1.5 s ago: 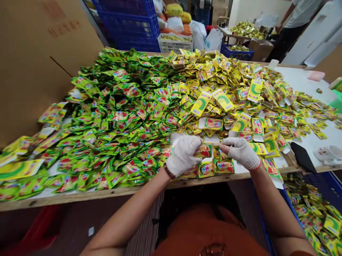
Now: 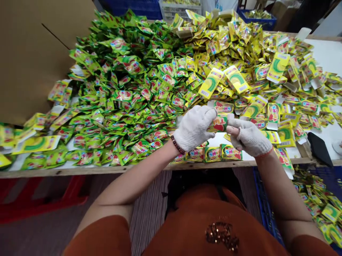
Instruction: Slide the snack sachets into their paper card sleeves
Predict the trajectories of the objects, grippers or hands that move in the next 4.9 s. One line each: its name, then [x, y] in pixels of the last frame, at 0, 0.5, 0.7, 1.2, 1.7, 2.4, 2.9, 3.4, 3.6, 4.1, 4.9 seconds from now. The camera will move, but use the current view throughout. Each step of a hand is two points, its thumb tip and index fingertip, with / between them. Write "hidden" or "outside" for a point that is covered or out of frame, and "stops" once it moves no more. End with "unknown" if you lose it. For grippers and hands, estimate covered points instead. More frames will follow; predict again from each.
yellow-green card sleeve: [216, 124] [219, 121] [206, 121] [189, 135] [187, 137] stops
yellow-green card sleeve: [222, 108] [222, 108] [222, 108] [222, 108] [222, 108] [222, 108] [225, 117] [228, 113] [230, 112] [215, 131] [218, 137]
bunch of yellow snack sachets: hidden hidden hidden hidden [207, 137] [214, 131] [226, 132] [238, 131] [235, 128] [237, 132] [229, 134]
right hand: [224, 127]/[222, 130] [230, 120]/[231, 120] [214, 124]/[214, 120] [205, 140]/[206, 140] [207, 140]/[208, 141] [224, 126]/[219, 128] [225, 133]/[224, 127] [242, 127]/[242, 124] [236, 126]/[235, 124] [240, 128]/[240, 126] [228, 134]/[229, 136]

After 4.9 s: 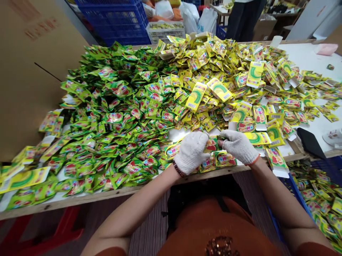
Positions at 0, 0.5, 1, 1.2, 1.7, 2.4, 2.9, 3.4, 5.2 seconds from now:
yellow-green card sleeve: [210, 145] [203, 132] [189, 141] [184, 142] [172, 144] stops
yellow-green card sleeve: [196, 96] [196, 96] [196, 96] [196, 96] [196, 96] [196, 96] [194, 105] hidden hidden
bunch of yellow snack sachets: hidden hidden [223, 140] [221, 139] [217, 144] [213, 145] [212, 138] [201, 119] [197, 123]
left hand: [208, 150]/[208, 138] [200, 139]/[199, 124] [194, 141]/[187, 135] [199, 128]/[197, 126] [190, 120]/[191, 118] [180, 112]/[179, 112] [180, 110]/[180, 111] [196, 113]/[193, 114] [196, 121]/[192, 116]
right hand: [219, 142]/[220, 143] [209, 136]/[203, 133] [225, 141]/[225, 138] [221, 144]/[222, 137] [219, 143]/[217, 139] [216, 146]/[215, 142] [215, 136]/[218, 137] [204, 113]/[211, 117] [197, 124]/[199, 123]

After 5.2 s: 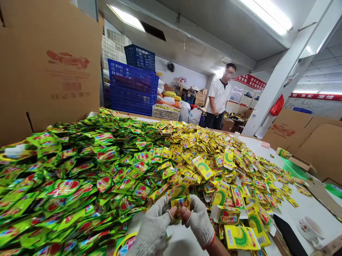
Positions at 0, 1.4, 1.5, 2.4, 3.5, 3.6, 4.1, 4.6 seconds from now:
yellow-green card sleeve: hidden hidden hidden [180, 190] [181, 203] [177, 208] [177, 210] [176, 214]
bunch of yellow snack sachets: [180, 206] [181, 200] [180, 201] [184, 209] [198, 199] [195, 202] [198, 201] [191, 209]
left hand: [181, 206]/[176, 196] [179, 202]/[175, 197] [180, 203]/[178, 197] [185, 208]/[184, 201] [176, 214]/[179, 203] [175, 220]/[177, 203] [178, 224]/[178, 207] [174, 220]/[176, 203]
right hand: [181, 208]/[181, 206] [188, 203]/[192, 204] [188, 203]/[193, 205] [189, 203]/[191, 205] [199, 192]/[196, 192] [196, 196]/[195, 195] [199, 194]/[198, 192] [192, 204]/[191, 205]

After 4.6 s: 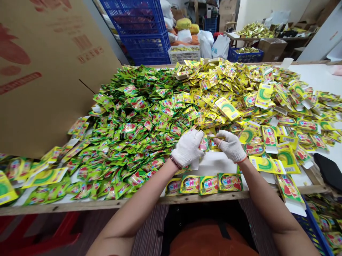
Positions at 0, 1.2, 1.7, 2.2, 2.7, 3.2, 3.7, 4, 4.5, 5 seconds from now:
yellow-green card sleeve: [203, 144] [210, 150] [215, 155] [219, 162] [213, 168] stops
bunch of yellow snack sachets: hidden hidden hidden hidden hidden [217, 139] [222, 137] [222, 138] [215, 145] [215, 147]
left hand: [202, 148]/[202, 137] [207, 154]/[208, 152] unknown
right hand: [214, 139]/[214, 139] [216, 149]/[217, 145] [209, 162]/[216, 164] [219, 165]/[223, 166] [224, 149]/[225, 153] [217, 144]/[218, 140] [221, 138]/[223, 137] [220, 142]/[223, 137] [213, 149]/[218, 150] [215, 149]/[218, 148]

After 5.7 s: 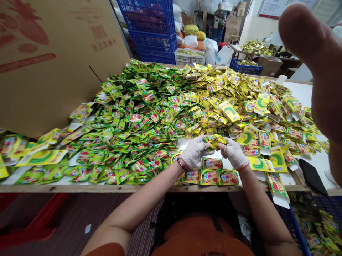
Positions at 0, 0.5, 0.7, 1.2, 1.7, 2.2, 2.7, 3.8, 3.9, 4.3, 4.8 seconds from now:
yellow-green card sleeve: [229, 112] [229, 112] [229, 112] [229, 112] [229, 112] [229, 112] [226, 113] [214, 140] [215, 143] [210, 149] [211, 152]
bunch of yellow snack sachets: [215, 142] [214, 145] [215, 148] [216, 147] [212, 145] [231, 142] [236, 141] [228, 147] [227, 148] [226, 150] [223, 151]
left hand: [212, 145]/[211, 139] [217, 149]/[214, 143] [216, 151]/[215, 144] [214, 146]/[214, 141] [215, 144]/[209, 141] [225, 131]/[228, 127] [224, 114]/[225, 110] [212, 143]/[209, 126] [210, 152]/[214, 132] [203, 153]/[209, 143] [204, 157]/[211, 147]
right hand: [218, 144]/[220, 145] [214, 147]/[218, 148] [216, 145]/[220, 148] [223, 144]/[224, 146] [218, 145]/[220, 148] [233, 137]/[231, 135] [240, 138]/[238, 135] [229, 144]/[225, 143] [228, 145]/[223, 144] [226, 148]/[225, 145] [223, 154]/[218, 153]

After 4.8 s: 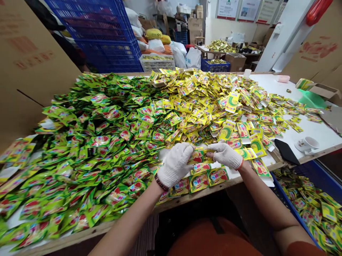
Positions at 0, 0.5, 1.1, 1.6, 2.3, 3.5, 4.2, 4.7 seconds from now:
yellow-green card sleeve: [196, 156] [198, 153] [201, 158] [176, 164] [169, 167] stops
bunch of yellow snack sachets: hidden hidden hidden [199, 140] [204, 139] [198, 147] [205, 146] [247, 142]
left hand: [190, 163]/[194, 151] [194, 160]/[196, 148] [197, 164]/[200, 152] [189, 149]/[189, 150] [168, 132]/[169, 135] [200, 147]/[195, 151] [209, 150]/[203, 152] [227, 138]/[223, 136]
right hand: [207, 155]/[202, 155] [206, 153]/[206, 152] [203, 163]/[196, 163] [204, 142]/[200, 141] [207, 138]/[208, 141] [203, 142]/[205, 145] [208, 144]/[210, 139] [247, 139]/[244, 136]

